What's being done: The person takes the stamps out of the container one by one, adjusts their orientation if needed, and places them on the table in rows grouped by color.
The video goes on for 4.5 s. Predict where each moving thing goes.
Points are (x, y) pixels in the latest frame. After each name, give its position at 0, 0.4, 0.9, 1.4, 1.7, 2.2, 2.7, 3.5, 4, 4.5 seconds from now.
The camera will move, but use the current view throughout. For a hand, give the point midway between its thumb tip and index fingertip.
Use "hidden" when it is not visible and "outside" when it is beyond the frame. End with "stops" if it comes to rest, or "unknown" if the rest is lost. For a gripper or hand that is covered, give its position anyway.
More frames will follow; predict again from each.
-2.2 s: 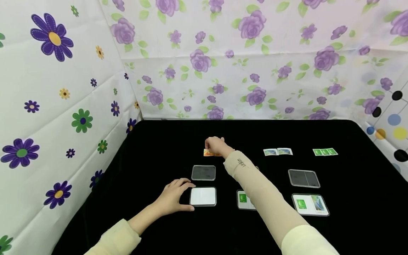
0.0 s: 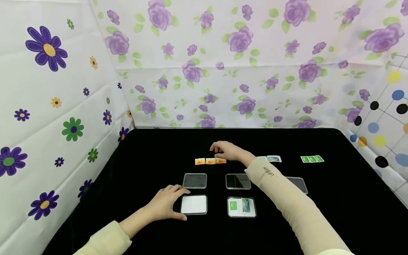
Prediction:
left hand: (187, 202) (192, 200) (210, 196) (224, 199) (228, 201) (230, 202) stops
right hand: (211, 152) (218, 153) (225, 159) (236, 171) (240, 180) (240, 188) (240, 194) (233, 202) stops

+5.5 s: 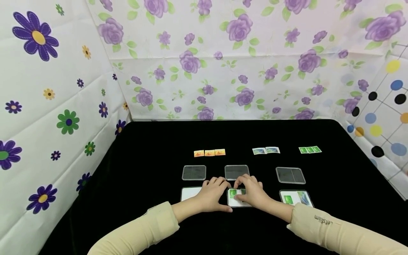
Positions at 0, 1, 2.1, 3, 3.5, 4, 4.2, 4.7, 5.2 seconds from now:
green stamp: (233, 193) (234, 193) (254, 175) (278, 162) (287, 156) (298, 152) (300, 151) (296, 151) (295, 151)
right hand: (232, 192) (235, 189) (255, 171) (278, 159) (287, 154) (296, 149) (298, 148) (295, 148) (292, 147)

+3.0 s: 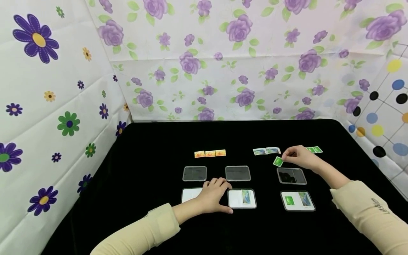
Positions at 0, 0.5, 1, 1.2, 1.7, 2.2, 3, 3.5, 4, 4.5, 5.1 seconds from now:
green stamp: (279, 162) (288, 157) (299, 152) (301, 151) (297, 152) stops
right hand: (279, 159) (288, 154) (297, 149) (299, 148) (296, 148) (293, 147) (293, 147) (295, 146) (298, 146) (300, 146) (301, 150)

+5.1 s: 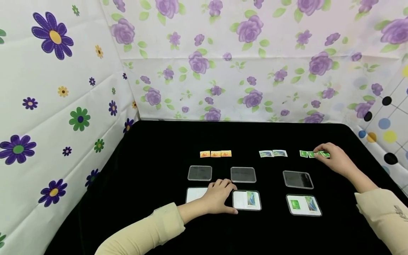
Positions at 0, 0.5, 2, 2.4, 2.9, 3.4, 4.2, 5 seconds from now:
right hand: (309, 153) (308, 162) (275, 179) (260, 187) (248, 192) stops

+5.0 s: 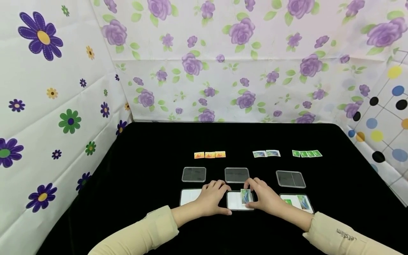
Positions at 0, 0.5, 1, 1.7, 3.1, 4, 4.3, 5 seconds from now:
blue landscape stamp: (246, 196) (246, 195) (246, 195) (249, 185) (257, 168) (250, 155) (248, 156) (247, 153)
right hand: (242, 196) (242, 194) (242, 192) (247, 182) (256, 166) (249, 153) (245, 152) (245, 150)

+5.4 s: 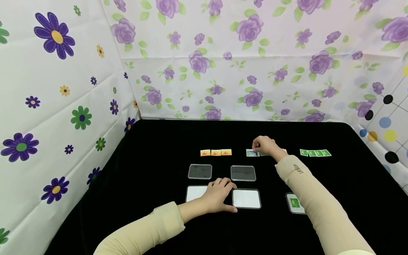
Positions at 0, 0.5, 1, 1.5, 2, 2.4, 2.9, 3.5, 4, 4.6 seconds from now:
right hand: (250, 150) (250, 150) (251, 150) (251, 150) (250, 152) (249, 152) (250, 153) (250, 152) (254, 152) (262, 156)

